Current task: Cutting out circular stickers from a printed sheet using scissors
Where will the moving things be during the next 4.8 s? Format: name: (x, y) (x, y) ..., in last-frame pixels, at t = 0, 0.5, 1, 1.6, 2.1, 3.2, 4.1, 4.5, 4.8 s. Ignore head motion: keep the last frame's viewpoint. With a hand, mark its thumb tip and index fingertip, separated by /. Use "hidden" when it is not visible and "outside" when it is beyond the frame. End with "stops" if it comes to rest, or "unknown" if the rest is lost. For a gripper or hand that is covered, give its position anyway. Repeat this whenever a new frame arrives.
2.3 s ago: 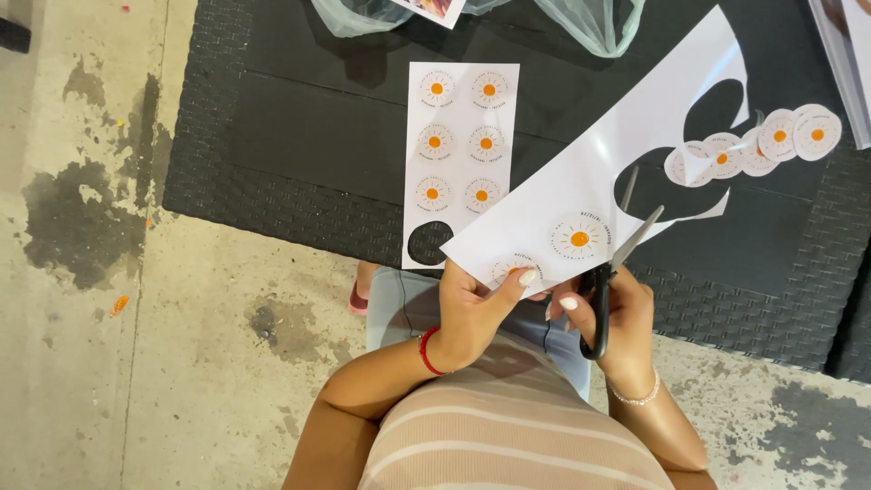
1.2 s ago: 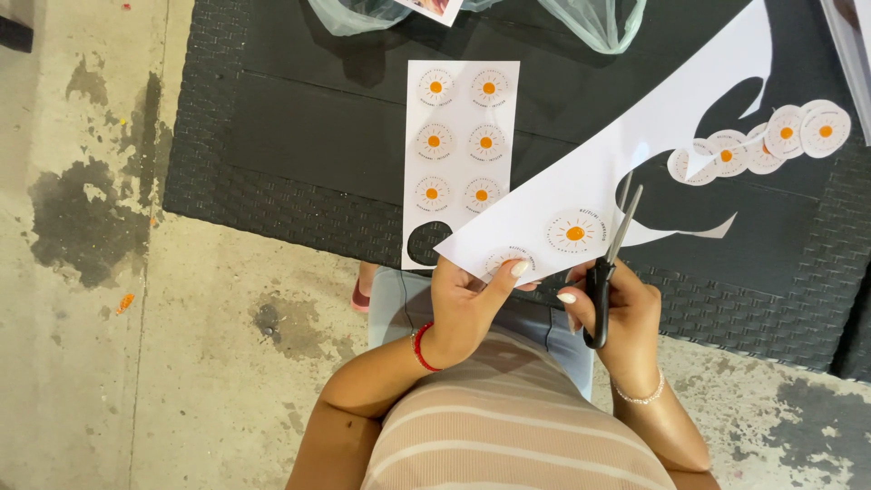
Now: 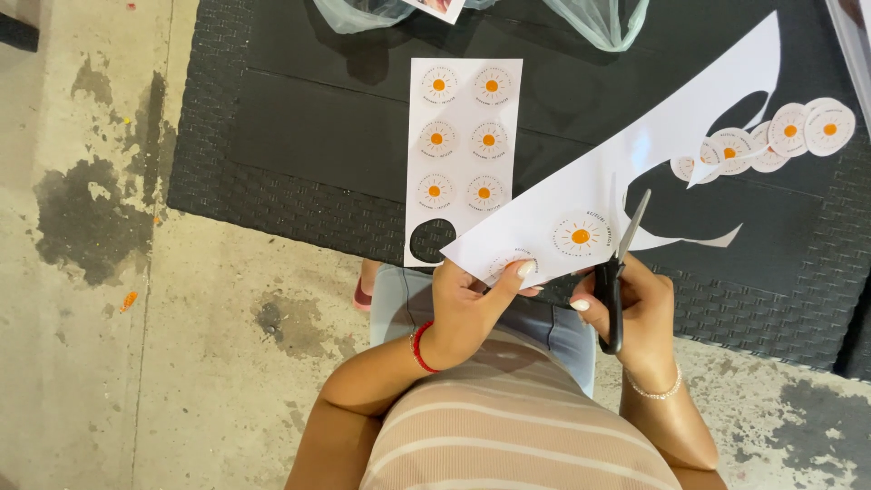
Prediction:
black-handled scissors: (612, 268) (612, 264) (608, 264) (605, 266) (601, 265) (596, 267) stops
long white strip of sun stickers: (633, 166) (631, 165) (626, 178) (623, 188) (617, 187) (597, 215) (582, 207) stops
left hand: (526, 268)/(520, 244) (524, 268)/(516, 242) (511, 255)/(499, 230) (504, 243)/(487, 221) (495, 227)/(478, 208) (558, 255)/(555, 229) (545, 246)/(545, 230) (545, 242)/(539, 245) (536, 236)/(521, 246)
right hand: (570, 295)/(582, 284) (571, 289)/(584, 280) (567, 291)/(580, 281) (563, 292)/(578, 283) (559, 293)/(575, 284) (554, 301)/(563, 298) (556, 302)/(568, 286) stops

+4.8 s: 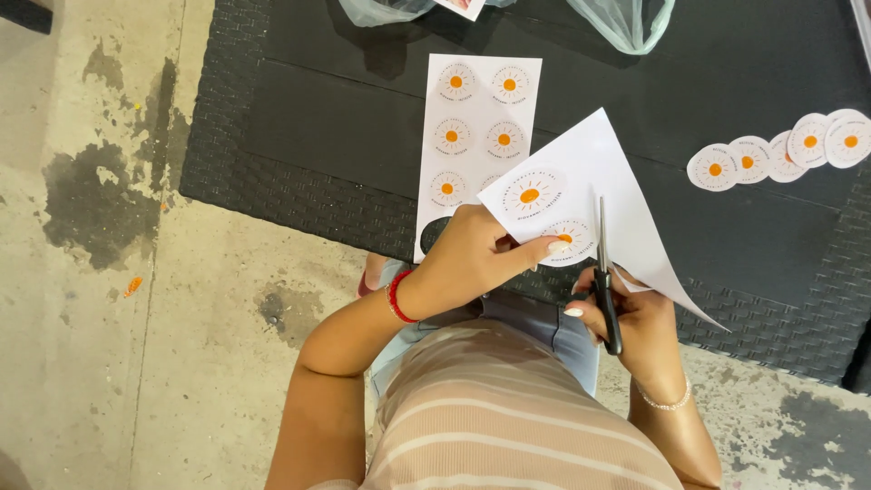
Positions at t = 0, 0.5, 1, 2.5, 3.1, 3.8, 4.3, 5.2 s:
long white strip of sun stickers: (592, 211) (594, 208) (596, 208) (593, 210) (592, 208) (600, 209) (629, 210) (630, 219)
left hand: (550, 240)/(534, 249) (566, 248)/(544, 260) (567, 263)/(563, 266) (558, 257)/(555, 256) (562, 259)/(557, 260) (548, 254)/(532, 266) (559, 248)/(546, 254) (574, 260)/(562, 262)
right hand: (566, 306)/(577, 292) (591, 325)/(569, 312) (569, 315)/(584, 307) (574, 314)/(587, 302) (573, 312)/(588, 303) (573, 321)/(584, 301) (573, 323)/(583, 305) (574, 319)/(593, 318)

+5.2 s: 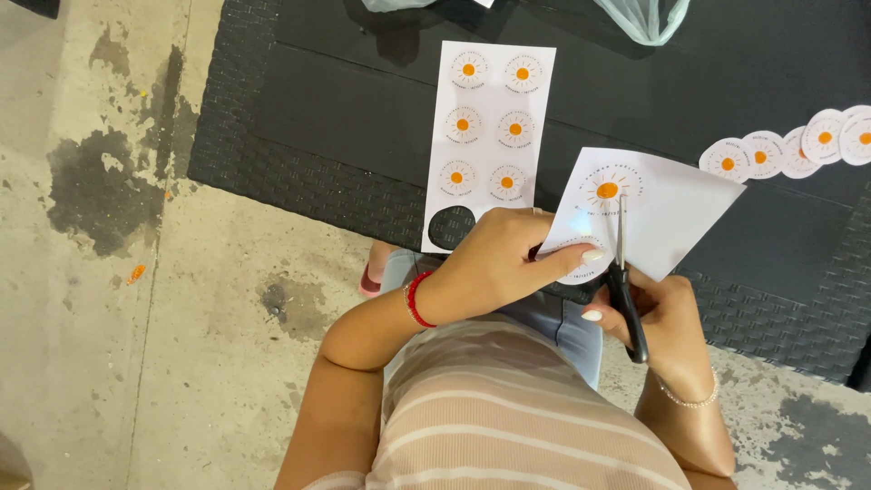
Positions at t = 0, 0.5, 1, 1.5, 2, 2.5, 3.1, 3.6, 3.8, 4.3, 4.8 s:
long white strip of sun stickers: (641, 211) (645, 221) (648, 233) (661, 181) (662, 207) (659, 225) (659, 228) (659, 235) stops
left hand: (583, 252)/(570, 254) (582, 251)/(563, 258) (578, 250)/(532, 259) (594, 222)/(602, 199) (593, 228)/(616, 163) (597, 245)/(615, 151) (601, 242)/(617, 152) (600, 242)/(617, 142) (600, 242)/(621, 145) (595, 242)/(623, 136) (593, 240)/(627, 129)
right hand: (579, 312)/(598, 312) (579, 316)/(594, 303) (580, 322)/(587, 298) (583, 324)/(575, 281) (595, 316)/(573, 274) (587, 308)/(593, 301) (587, 308)/(603, 301) (588, 305)/(600, 302) (587, 305)/(599, 305) (589, 307)/(597, 285) (586, 308)/(597, 292)

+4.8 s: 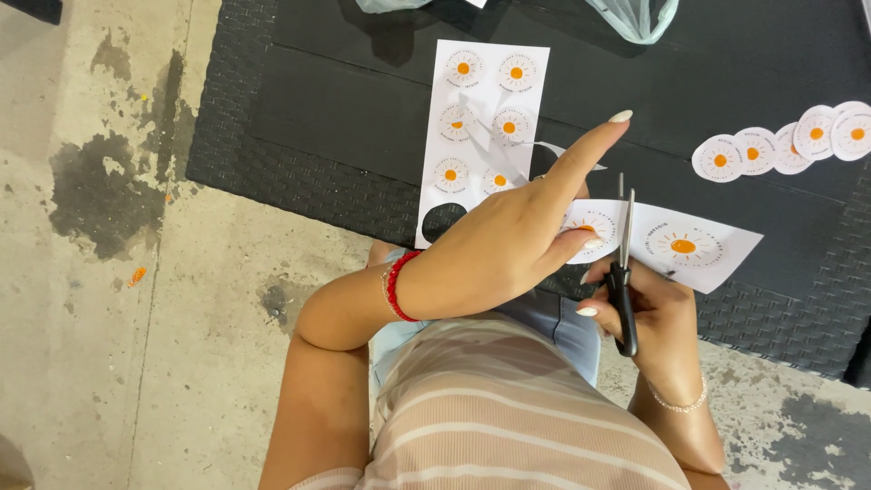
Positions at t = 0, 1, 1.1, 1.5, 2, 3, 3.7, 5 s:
long white strip of sun stickers: (648, 234) (640, 231) (640, 230) (644, 240) (639, 240) (639, 240) (639, 242) (562, 163)
left hand: (586, 236)/(617, 125) (578, 228)/(609, 111) (577, 229)/(608, 111) (586, 235)/(587, 115) (587, 235)/(592, 112) (594, 246)/(576, 178) (594, 250)/(585, 183) (578, 238)/(551, 140)

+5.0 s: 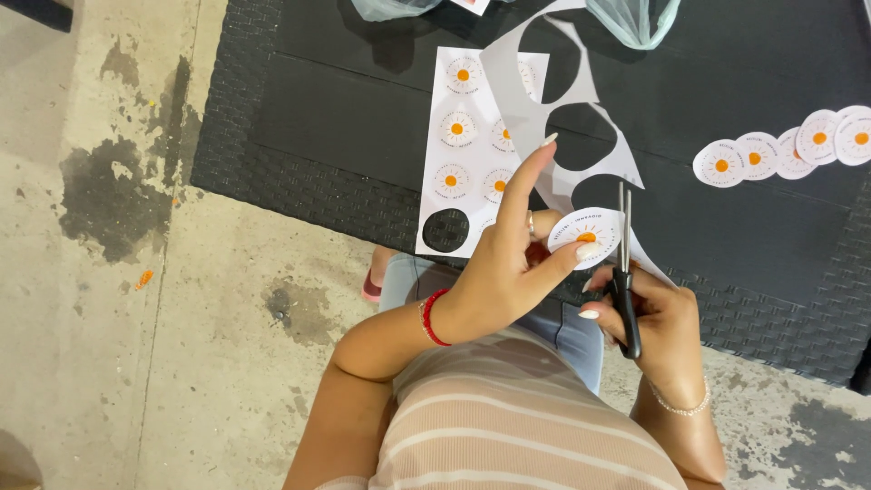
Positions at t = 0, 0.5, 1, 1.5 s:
long white strip of sun stickers: (561, 170) (523, 171) (527, 155) (525, 154)

